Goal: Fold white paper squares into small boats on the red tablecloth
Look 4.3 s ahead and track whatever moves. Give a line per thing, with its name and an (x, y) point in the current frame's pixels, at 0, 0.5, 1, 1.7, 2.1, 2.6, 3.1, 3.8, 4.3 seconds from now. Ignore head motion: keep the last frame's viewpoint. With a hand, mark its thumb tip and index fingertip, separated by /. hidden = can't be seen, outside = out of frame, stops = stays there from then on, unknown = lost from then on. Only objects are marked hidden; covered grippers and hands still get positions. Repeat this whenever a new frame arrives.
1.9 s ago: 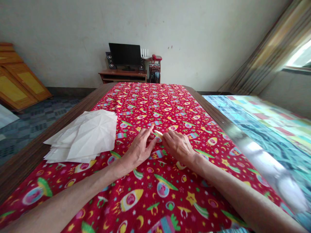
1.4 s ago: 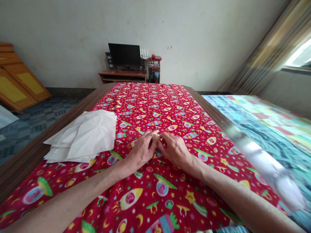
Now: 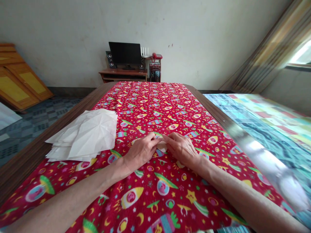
left hand: (157, 144)/(162, 141) (157, 146)/(162, 143) (156, 145)/(159, 141) (156, 146)/(158, 147) (157, 144)/(154, 147) (157, 145)/(154, 146) (154, 147)/(154, 149) (157, 145)/(157, 143) (153, 139)/(153, 139)
right hand: (167, 143)/(163, 139) (168, 146)/(166, 145) (167, 145)/(164, 144) (168, 145)/(167, 147) (167, 143)/(168, 145) (166, 143)/(169, 146) (169, 145)/(168, 148) (170, 144)/(168, 145) (170, 137)/(169, 138)

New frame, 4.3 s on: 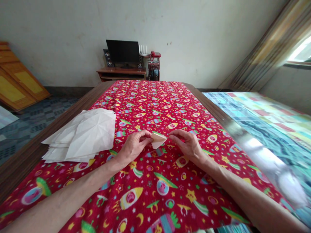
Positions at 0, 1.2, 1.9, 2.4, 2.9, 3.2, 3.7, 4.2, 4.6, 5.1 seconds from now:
small folded paper boat: (158, 139) (158, 139) (161, 139) (159, 149) (159, 151) (160, 151) (162, 141) stops
left hand: (153, 139)/(152, 138) (151, 137)/(151, 136) (156, 143)/(156, 143) (153, 137)/(158, 137) (155, 142)/(157, 143) (155, 142)/(157, 143) (161, 146)/(159, 131) (159, 145)/(163, 142) (159, 145)/(163, 144) (159, 145)/(163, 145)
right hand: (170, 136)/(169, 137) (164, 143)/(166, 138) (169, 142)/(164, 135) (167, 146)/(159, 140) (166, 147)/(157, 143) (165, 147)/(157, 143) (171, 141)/(163, 141) (169, 143)/(166, 144) stops

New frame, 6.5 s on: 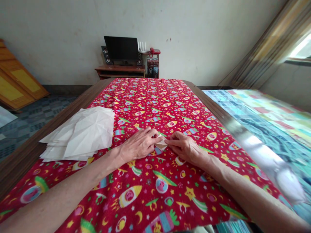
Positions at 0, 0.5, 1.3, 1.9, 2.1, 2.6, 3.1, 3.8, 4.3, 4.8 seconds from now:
small folded paper boat: (161, 143) (161, 143) (161, 143) (161, 143) (160, 143) (159, 136) (155, 136) (159, 140) stops
left hand: (153, 144)/(163, 141) (151, 147)/(164, 142) (155, 141)/(153, 144) (155, 141)/(151, 144) (154, 141)/(150, 143) (158, 138)/(153, 143) (151, 134)/(152, 136) (155, 142)/(157, 144) (155, 141)/(153, 144) (155, 139)/(151, 142)
right hand: (170, 145)/(165, 145) (169, 148)/(162, 146) (166, 141)/(167, 144) (165, 142)/(169, 143) (166, 142)/(170, 143) (164, 139)/(167, 145) (163, 139)/(163, 131) (166, 143)/(164, 145) (164, 143)/(166, 146) (164, 141)/(167, 143)

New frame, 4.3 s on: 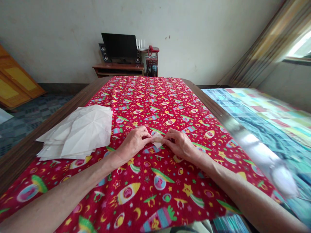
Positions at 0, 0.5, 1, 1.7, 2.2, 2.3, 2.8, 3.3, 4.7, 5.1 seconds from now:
small folded paper boat: (157, 140) (157, 140) (157, 140) (157, 139) (157, 139) (157, 141) (158, 141) (158, 133) (164, 135) (164, 135)
left hand: (154, 140)/(151, 142) (153, 137)/(149, 140) (156, 138)/(149, 140) (150, 133)/(149, 136) (154, 135)/(153, 138) (155, 135)/(155, 138) (158, 137)/(159, 138) (149, 127)/(150, 130) (153, 143)/(167, 135) (159, 149)/(164, 137)
right hand: (163, 141)/(164, 144) (163, 139)/(166, 141) (159, 139)/(166, 140) (164, 140)/(166, 139) (162, 139)/(164, 137) (163, 137)/(163, 134) (162, 138)/(162, 140) (170, 130)/(170, 133) (171, 132)/(171, 134) (172, 133)/(171, 133)

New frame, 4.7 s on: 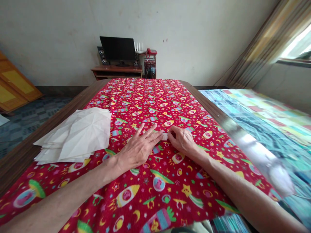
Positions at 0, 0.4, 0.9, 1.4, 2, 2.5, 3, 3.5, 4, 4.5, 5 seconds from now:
small folded paper boat: (163, 137) (163, 137) (162, 137) (158, 137) (157, 137) (156, 136) (156, 138) (156, 137) (178, 115) (196, 104) (197, 105)
left hand: (152, 145)/(165, 136) (158, 150)/(163, 138) (157, 150)/(162, 139) (146, 148)/(152, 141) (147, 136)/(150, 133) (146, 137)/(145, 138) (148, 137)/(149, 139) (146, 133)/(147, 135) (142, 134)/(148, 124) (142, 136)/(150, 137) (142, 136)/(151, 139)
right hand: (170, 133)/(170, 136) (171, 134)/(170, 134) (166, 144)/(165, 145) (170, 143)/(168, 145) (168, 138)/(168, 134) (170, 138)/(168, 139) (167, 139)/(167, 140) (167, 140)/(165, 141) (190, 120)/(189, 121) (203, 107)/(202, 109) (204, 107)/(202, 110)

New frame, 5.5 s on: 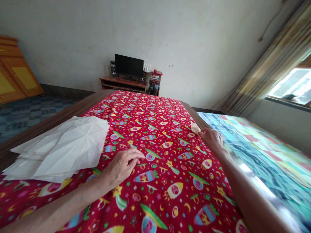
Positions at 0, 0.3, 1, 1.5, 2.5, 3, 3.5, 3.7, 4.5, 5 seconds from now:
creased white paper square: (77, 145) (77, 145) (77, 145) (77, 145) (77, 145) (77, 145) (77, 145) (80, 132) (94, 137) (146, 153)
left hand: (138, 157)/(146, 160) (137, 157)/(146, 161) (137, 157)/(145, 161) (136, 158)/(145, 161) (137, 158)/(146, 161) (137, 158)/(146, 161) (133, 155)/(144, 157) (105, 157)/(111, 138) (102, 159)/(113, 153) (155, 177)/(159, 174)
right hand: (199, 132)/(200, 132) (198, 131)/(199, 132) (195, 130)/(196, 131) (193, 129)/(195, 129) (194, 129)/(195, 128) (203, 119)/(204, 122) (174, 150)/(177, 157) (173, 151)/(176, 157) (173, 151)/(175, 157) (169, 159)/(166, 154)

